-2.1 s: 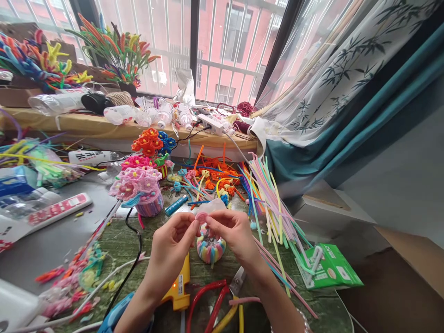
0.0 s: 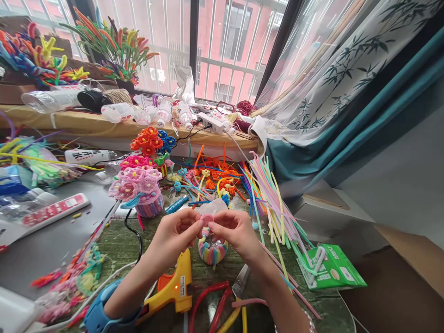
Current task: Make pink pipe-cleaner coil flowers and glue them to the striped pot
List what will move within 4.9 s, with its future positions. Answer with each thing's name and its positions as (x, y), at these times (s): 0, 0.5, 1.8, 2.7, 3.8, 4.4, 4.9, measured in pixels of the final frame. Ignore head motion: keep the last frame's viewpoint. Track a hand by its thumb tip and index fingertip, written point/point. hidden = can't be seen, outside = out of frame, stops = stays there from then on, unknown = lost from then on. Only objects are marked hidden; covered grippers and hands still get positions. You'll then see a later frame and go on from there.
right hand: (205, 225)/(205, 226) (205, 224)/(204, 225) (209, 223)/(211, 227) (224, 212)/(216, 224) (220, 211)/(220, 214) (223, 207)/(223, 221) (220, 209)/(220, 215)

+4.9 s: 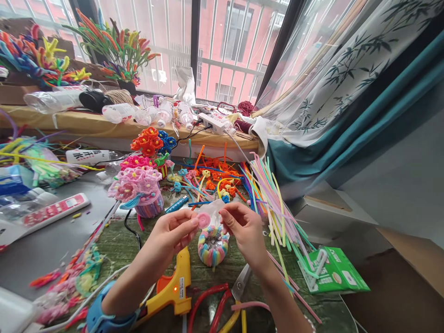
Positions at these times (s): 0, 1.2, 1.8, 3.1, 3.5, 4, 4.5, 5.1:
right hand: (219, 210)/(220, 216) (222, 208)/(221, 219) (224, 207)/(224, 212) (227, 203)/(226, 214) (222, 207)/(220, 214) (224, 206)/(228, 221) (215, 212)/(210, 212) (233, 201)/(236, 226)

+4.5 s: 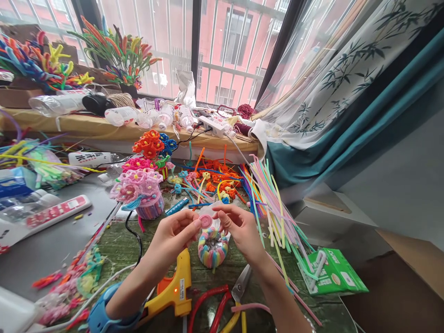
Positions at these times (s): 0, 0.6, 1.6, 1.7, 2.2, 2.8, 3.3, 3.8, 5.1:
pink pipe-cleaner coil: (205, 221) (205, 220) (208, 224) (209, 224) (210, 229) (210, 232) (210, 227) (210, 229) (208, 241)
left hand: (209, 219)/(202, 229) (208, 219)/(203, 228) (208, 224)/(205, 232) (207, 224)/(205, 232) (210, 228)/(207, 236) (211, 231)/(207, 239) (209, 227)/(209, 233) (211, 230)/(210, 235) (204, 240)/(206, 247)
right hand: (216, 213)/(211, 213) (233, 202)/(236, 227) (207, 227)/(208, 228) (207, 229)/(209, 228) (211, 229)/(210, 232) (211, 229)/(213, 232) (215, 224)/(213, 227) (211, 229)/(210, 233) (208, 242)/(210, 246)

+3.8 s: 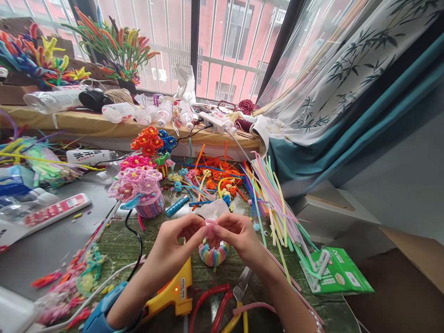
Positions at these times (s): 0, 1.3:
pink pipe-cleaner coil: (211, 228) (208, 241)
left hand: (212, 229)/(211, 235) (205, 241)/(207, 248)
right hand: (212, 229)/(210, 232) (209, 243)/(210, 246)

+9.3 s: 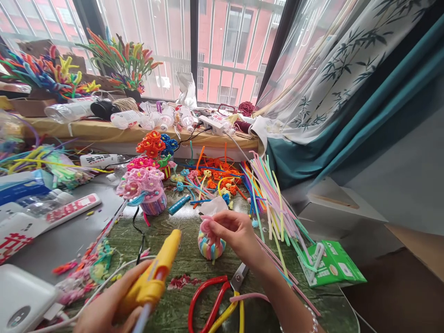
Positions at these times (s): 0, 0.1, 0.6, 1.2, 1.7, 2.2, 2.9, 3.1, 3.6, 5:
pink pipe-cleaner coil: (206, 227) (205, 227) (202, 237) (203, 240) (203, 235) (203, 231) stops
yellow hot glue gun: (153, 280) (165, 276) (176, 271) (190, 279) stops
left hand: (145, 291)/(146, 268) (155, 296)/(158, 265) (178, 246)/(180, 242) (195, 235)/(193, 247) (199, 232)/(198, 241) (196, 229)/(198, 235) (198, 234)/(202, 224) (199, 236)/(204, 226) (200, 238)/(208, 227) (200, 234)/(206, 230)
right hand: (206, 225)/(205, 226) (206, 225)/(204, 228) (200, 238)/(202, 242) (200, 241)/(201, 245) (203, 236)/(203, 238) (203, 233)/(204, 233) (203, 233)/(206, 232) (205, 228)/(204, 236) (205, 234)/(207, 239) (205, 230)/(205, 231)

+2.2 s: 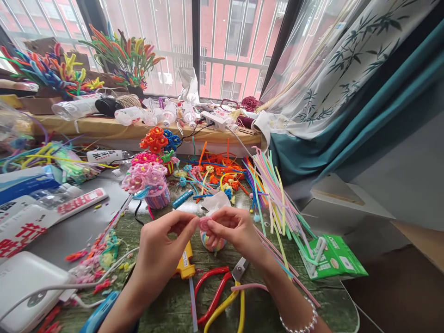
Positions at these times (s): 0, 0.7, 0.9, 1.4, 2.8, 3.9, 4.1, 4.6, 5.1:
left hand: (198, 221)/(199, 227) (199, 226)/(203, 217) (200, 227)/(206, 219) (201, 230)/(209, 220) (202, 226)/(208, 222) (199, 227)/(204, 220) (199, 227)/(204, 222) (197, 226)/(207, 224) (197, 234)/(209, 232)

